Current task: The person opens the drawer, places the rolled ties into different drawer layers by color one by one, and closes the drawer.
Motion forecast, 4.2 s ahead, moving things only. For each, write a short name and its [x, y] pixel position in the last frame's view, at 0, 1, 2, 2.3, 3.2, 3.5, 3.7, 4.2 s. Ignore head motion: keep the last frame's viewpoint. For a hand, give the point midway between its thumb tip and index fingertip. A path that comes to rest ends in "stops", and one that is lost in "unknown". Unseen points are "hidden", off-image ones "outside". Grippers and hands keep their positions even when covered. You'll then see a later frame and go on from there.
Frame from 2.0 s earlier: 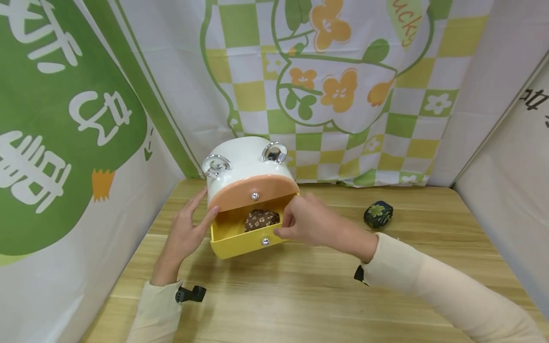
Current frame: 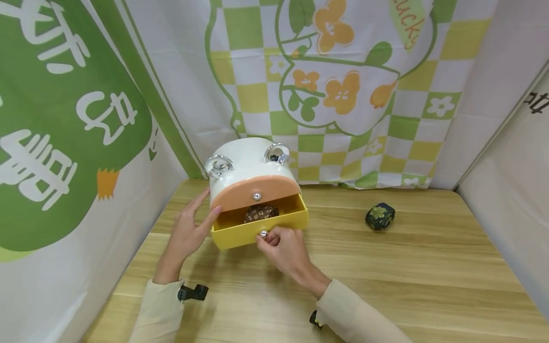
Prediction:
yellow drawer: [260, 227] [258, 217] [257, 213] stops
gray-green drawer: hidden [248, 234] [248, 234] [248, 234] [255, 232] [255, 232] [255, 233] [259, 234]
right hand: [255, 241] [253, 228] [252, 224] [256, 233] [257, 238] [256, 238] [255, 238] [257, 245]

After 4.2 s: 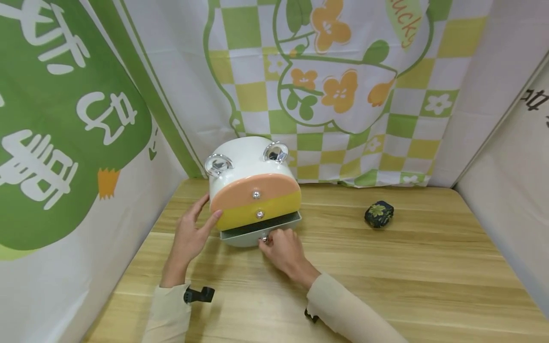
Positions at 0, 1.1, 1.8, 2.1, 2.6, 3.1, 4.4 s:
gray-green drawer: [259, 232] [264, 243] stops
dark green floral rolled tie: [379, 214] [379, 214] [379, 214] [379, 214] [379, 213] [379, 214] [362, 209]
right hand: [256, 244] [261, 259] [300, 254] [329, 232] [365, 207] [368, 209] [349, 208]

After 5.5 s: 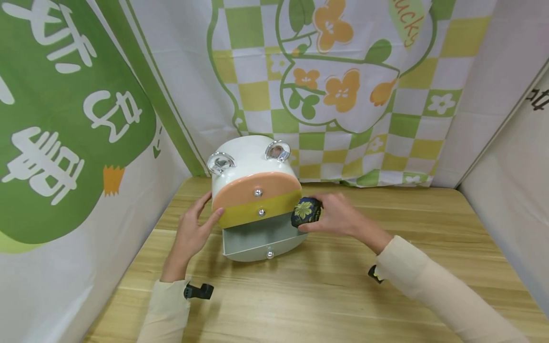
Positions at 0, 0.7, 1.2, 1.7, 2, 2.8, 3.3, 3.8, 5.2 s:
dark green floral rolled tie: [306, 212] [284, 219] [276, 222] [270, 225] [268, 228] [264, 229] [263, 232] [265, 233] [266, 229]
right hand: [294, 213] [273, 226] [263, 225] [259, 231] [257, 231] [255, 229] [254, 228] [259, 232] [268, 262]

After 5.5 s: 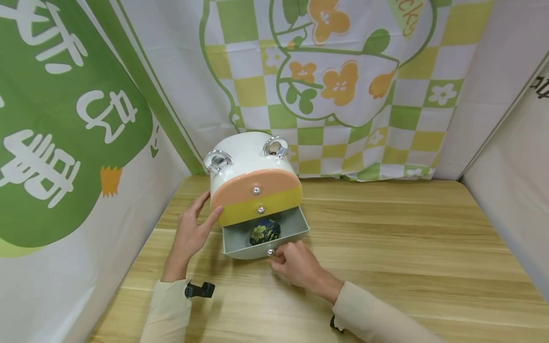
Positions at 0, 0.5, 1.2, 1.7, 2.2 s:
gray-green drawer: [265, 243] [265, 242] [263, 235] [261, 229] [260, 225]
right hand: [265, 260] [263, 256] [260, 247] [259, 239] [257, 235]

